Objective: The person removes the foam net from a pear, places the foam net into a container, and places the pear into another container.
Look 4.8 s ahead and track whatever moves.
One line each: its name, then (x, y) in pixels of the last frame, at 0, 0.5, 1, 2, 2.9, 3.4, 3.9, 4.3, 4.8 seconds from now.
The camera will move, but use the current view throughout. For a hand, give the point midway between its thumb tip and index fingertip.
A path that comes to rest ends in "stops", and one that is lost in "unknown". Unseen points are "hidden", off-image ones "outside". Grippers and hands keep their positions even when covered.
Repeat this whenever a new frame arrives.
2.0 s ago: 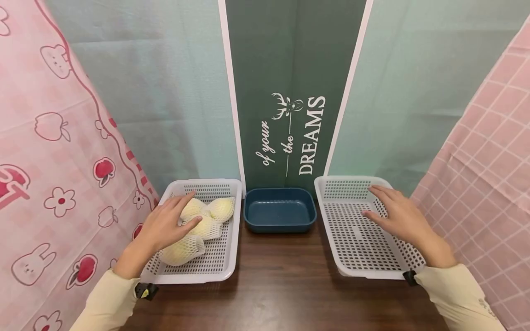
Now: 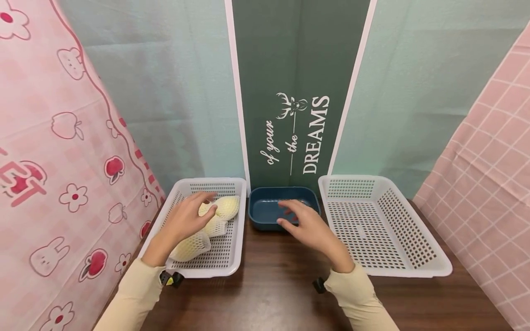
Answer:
left hand: (220, 202) (222, 198) (225, 195) (230, 195) (233, 196) (235, 196) (238, 197) (239, 204) (239, 208)
right hand: (282, 214) (266, 222) (250, 226) (245, 225) stops

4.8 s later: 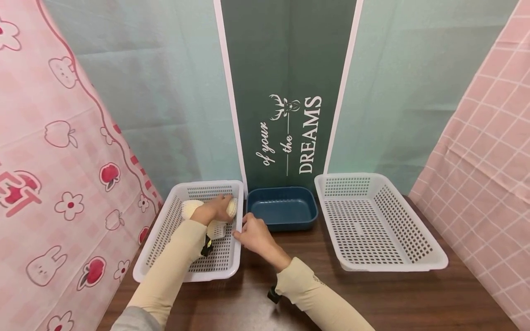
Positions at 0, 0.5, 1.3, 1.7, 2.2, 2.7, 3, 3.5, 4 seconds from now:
yellow pear: (229, 209) (229, 209) (230, 208) (229, 208) (229, 204) (228, 199) stops
white foam net: (230, 208) (231, 208) (232, 207) (231, 207) (230, 203) (229, 198) stops
left hand: (236, 210) (237, 210) (237, 209) (237, 209) (235, 205) (235, 200) (236, 199) (239, 199) (240, 199)

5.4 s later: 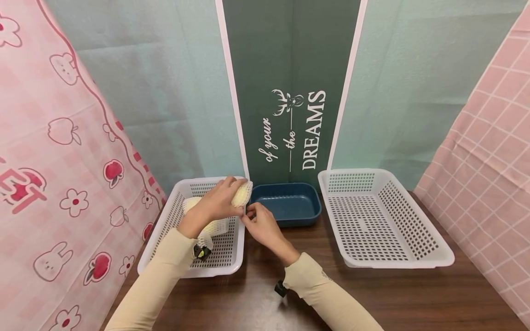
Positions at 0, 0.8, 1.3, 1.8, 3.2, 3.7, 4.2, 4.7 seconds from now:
yellow pear: (240, 195) (248, 191) (257, 189) (267, 188) (278, 190) stops
white foam net: (242, 194) (249, 190) (258, 188) (267, 188) (278, 188) (280, 188) stops
left hand: (249, 195) (258, 189) (266, 187) (276, 186) (286, 188) stops
right hand: (247, 215) (257, 205) (266, 201) (278, 197) (295, 194) (297, 192) (298, 192) (302, 191)

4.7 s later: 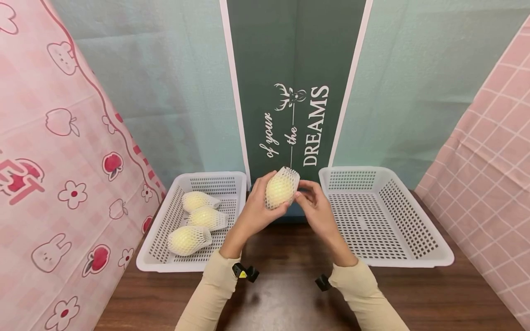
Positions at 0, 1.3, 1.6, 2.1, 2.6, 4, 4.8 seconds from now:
yellow pear: (281, 189) (281, 201) (281, 201) (283, 202) (286, 203) (290, 202) (293, 198)
white foam net: (282, 188) (283, 201) stops
left hand: (287, 189) (289, 203) stops
right hand: (303, 188) (303, 194) (303, 196) (300, 200) (299, 201) (300, 201) (303, 199)

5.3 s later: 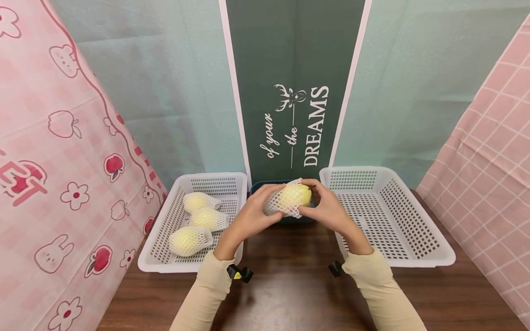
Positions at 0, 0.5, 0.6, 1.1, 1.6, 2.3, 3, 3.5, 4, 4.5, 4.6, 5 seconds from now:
yellow pear: (296, 196) (299, 194) (300, 194) (303, 192) (307, 190) (312, 186) (318, 184) (324, 181) (332, 178) (338, 178) stops
white foam net: (285, 200) (285, 198) (285, 198) (285, 199) (287, 200) (288, 198) (286, 197) (287, 194) (291, 190) (295, 185) stops
left hand: (290, 201) (290, 199) (289, 199) (289, 198) (287, 198) (287, 195) (282, 194) (282, 192) (285, 189) (290, 183) stops
right hand: (305, 196) (307, 195) (307, 194) (309, 193) (312, 191) (317, 187) (323, 182) (330, 179) (338, 176) (342, 175) (344, 175) (347, 175)

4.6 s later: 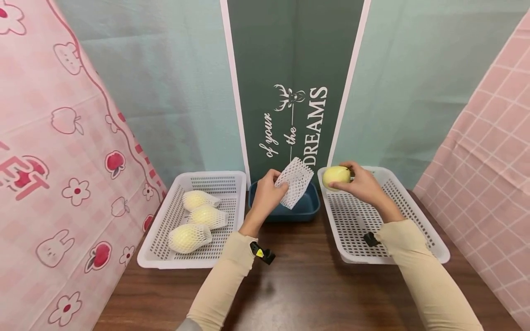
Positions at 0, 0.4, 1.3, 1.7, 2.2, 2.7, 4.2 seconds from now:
yellow pear: (337, 177) (339, 177) (343, 180) (342, 181) (341, 184) (339, 186) (336, 193)
white foam net: (294, 182) (296, 181) (295, 183) (294, 186) (295, 191) (296, 197) (299, 200)
left hand: (290, 182) (292, 181) (293, 184) (291, 188) (293, 192) (292, 195) (298, 202)
right hand: (342, 175) (345, 175) (349, 178) (347, 179) (347, 182) (346, 185) (341, 192)

